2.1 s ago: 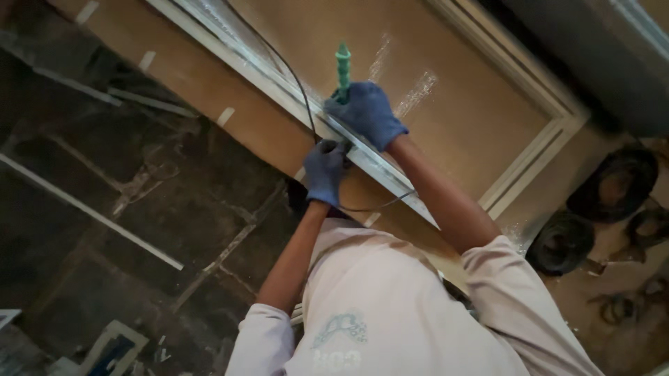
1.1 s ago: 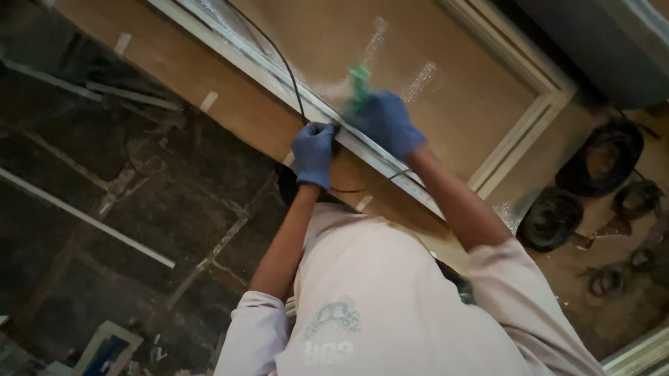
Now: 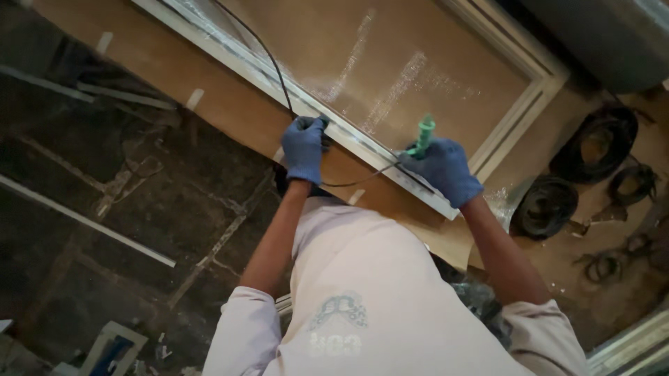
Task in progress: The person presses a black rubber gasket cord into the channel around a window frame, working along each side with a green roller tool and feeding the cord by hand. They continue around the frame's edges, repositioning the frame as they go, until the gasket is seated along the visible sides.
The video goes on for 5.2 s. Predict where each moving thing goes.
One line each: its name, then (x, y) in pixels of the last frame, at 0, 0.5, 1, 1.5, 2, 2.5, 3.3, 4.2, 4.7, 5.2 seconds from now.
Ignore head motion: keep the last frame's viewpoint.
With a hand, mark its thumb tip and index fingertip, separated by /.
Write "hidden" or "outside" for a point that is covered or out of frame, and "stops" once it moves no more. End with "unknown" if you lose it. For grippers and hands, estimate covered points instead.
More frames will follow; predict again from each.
green roller tool: (422, 139) (294, 31) (471, 193) (426, 186) (422, 186) (432, 194) (428, 186) (428, 183) (431, 185) (433, 193)
black rubber gasket cord: (292, 113) (295, 113) (309, 150) (305, 154) (319, 92) (293, 98) (299, 97) (256, 58) (231, 35) (241, 61)
left hand: (323, 117)/(323, 127) (327, 114)/(325, 120) (310, 154)/(305, 161) (298, 136)/(302, 141) (305, 60)/(297, 35) (277, 76)/(269, 81) (218, 19)/(204, 26) unknown
right hand: (401, 160)/(410, 157) (288, 67)/(301, 68) (440, 190)/(442, 180) (412, 183)/(419, 174) (409, 181)/(417, 176) (416, 189)/(422, 183) (410, 185)/(415, 179) (414, 181)/(420, 177) (416, 187)/(422, 178) (421, 196)/(424, 188)

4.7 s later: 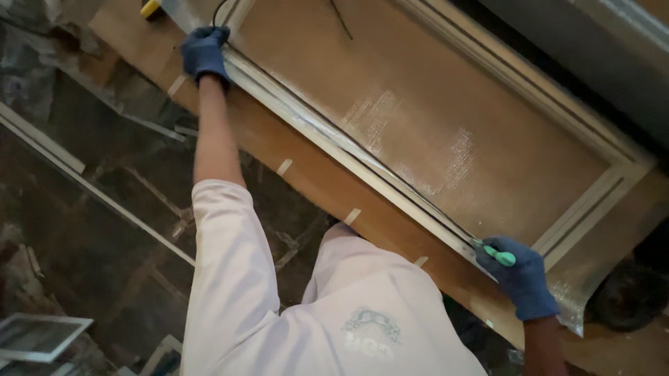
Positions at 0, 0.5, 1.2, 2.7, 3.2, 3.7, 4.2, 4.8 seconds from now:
green roller tool: (495, 254) (498, 263) (487, 274) (503, 274) (480, 254) (441, 232) (432, 227) (427, 221)
black rubber gasket cord: (314, 110) (318, 127) (321, 146) (314, 143) (311, 141) (304, 133) (302, 133) (300, 128)
left hand: (227, 14)/(219, 16) (221, 33)/(233, 37) (226, 52)/(232, 50) (205, 38)/(229, 39) (210, 45)/(227, 47) (200, 45)/(211, 45) (202, 37)/(208, 38) (198, 36)/(205, 37)
right hand: (479, 254)/(485, 245) (484, 264)/(487, 255) (473, 262)/(477, 258) (478, 260)/(488, 262) (452, 245)/(460, 243) (432, 229)/(439, 227) (422, 220)/(428, 221) (412, 213)/(419, 210)

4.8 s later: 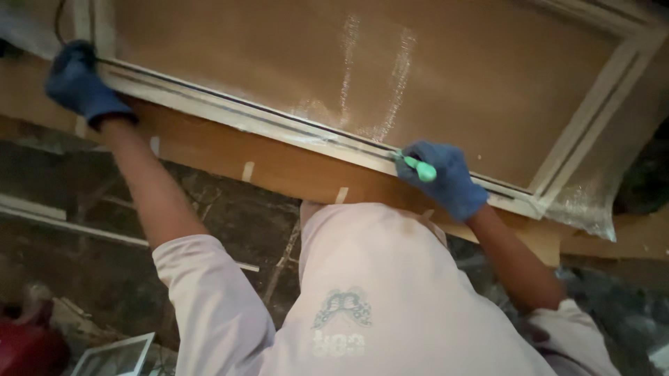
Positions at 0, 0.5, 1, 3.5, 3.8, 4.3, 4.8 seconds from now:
green roller tool: (418, 167) (433, 168) (438, 164) (550, 205) (464, 186) (477, 162) (447, 221)
black rubber gasket cord: (246, 103) (232, 87) (252, 109) (264, 101) (261, 105) (250, 106) (249, 105)
left hand: (68, 38)/(77, 36) (24, 12)/(30, 13) (61, 37)/(64, 29) (80, 28)/(96, 29) (68, 36)/(79, 32) (58, 36)/(85, 11) (58, 42)/(80, 29)
right hand: (400, 164)/(406, 158) (416, 165)/(424, 162) (413, 165)/(417, 159) (504, 203)/(506, 197) (428, 198)/(429, 198) (447, 172)/(433, 175) (409, 240)/(408, 236)

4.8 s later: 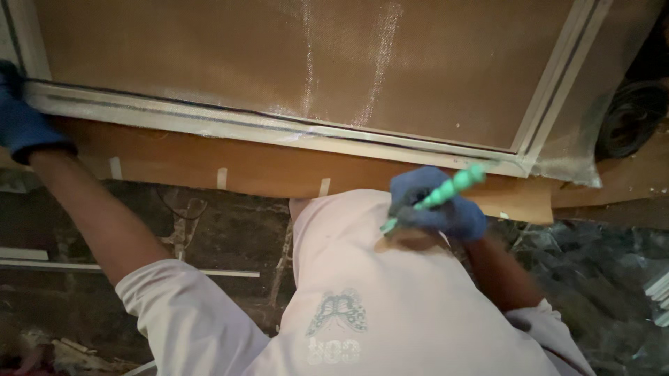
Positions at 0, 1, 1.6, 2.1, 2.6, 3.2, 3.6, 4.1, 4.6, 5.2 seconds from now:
green roller tool: (439, 194) (336, 184) (399, 182) (433, 125) (343, 92) (335, 86) (329, 86) (330, 86) (297, 79) (296, 75)
black rubber gasket cord: (214, 108) (205, 95) (213, 92) (149, 133) (282, 151) (272, 145) (324, 160) (276, 166) stops
left hand: outside/(6, 50) (27, 67)/(27, 60) (16, 58)/(13, 52) outside (91, 239)/(93, 242) (251, 162)/(240, 147) (324, 186)/(323, 184) (280, 137)/(284, 154) (233, 118)/(239, 134) (153, 106)/(160, 108)
right hand: (403, 221)/(401, 216) (342, 196)/(322, 209) (373, 197)/(362, 182) (387, 126)/(389, 109) (318, 118)/(321, 105) (320, 117)/(324, 103) (319, 116)/(328, 100) (311, 114)/(316, 103) (291, 112)/(296, 100) (275, 106)/(282, 95)

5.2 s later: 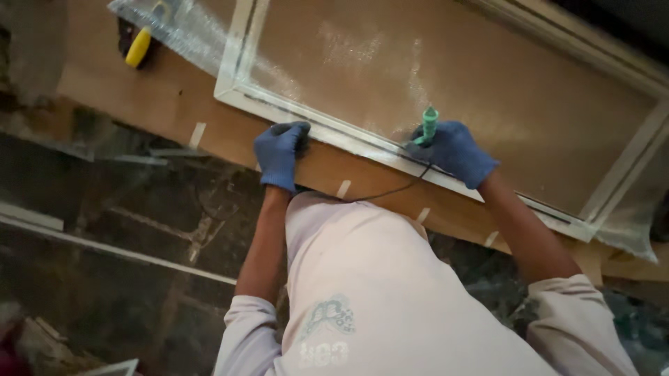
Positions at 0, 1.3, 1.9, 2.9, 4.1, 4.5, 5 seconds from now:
green roller tool: (428, 127) (326, 73) (320, 63) (272, 36) (471, 181) (464, 174) (487, 185)
black rubber gasket cord: (376, 195) (376, 195) (376, 195) (376, 195) (406, 181) (400, 183) (416, 168)
left hand: (302, 125)/(304, 127) (269, 106)/(273, 107) (250, 98)/(258, 97) (252, 95)/(258, 95) (401, 194)/(390, 201) (390, 203)/(384, 209) (402, 178)/(414, 180)
right hand: (403, 147)/(408, 139) (317, 102)/(327, 100) (302, 98)/(313, 93) (261, 73)/(277, 68) (455, 181)/(461, 172) (449, 175)/(455, 165) (470, 185)/(471, 168)

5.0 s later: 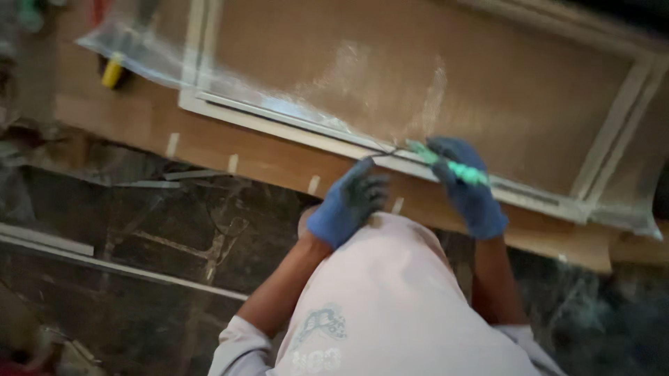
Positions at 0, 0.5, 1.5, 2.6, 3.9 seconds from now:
green roller tool: (447, 164) (448, 112) (389, 142) (203, 58) (501, 126)
black rubber gasket cord: (376, 156) (351, 187) (351, 187) (351, 187) (376, 151)
left hand: (364, 167)/(379, 169) (326, 132)/(332, 118) (307, 147)/(254, 126) (299, 144)/(270, 124) (338, 162)/(353, 155)
right hand: (430, 166)/(430, 149) (427, 121)/(419, 109) (385, 152)/(389, 147) (203, 82)/(207, 69) (502, 145)/(481, 145)

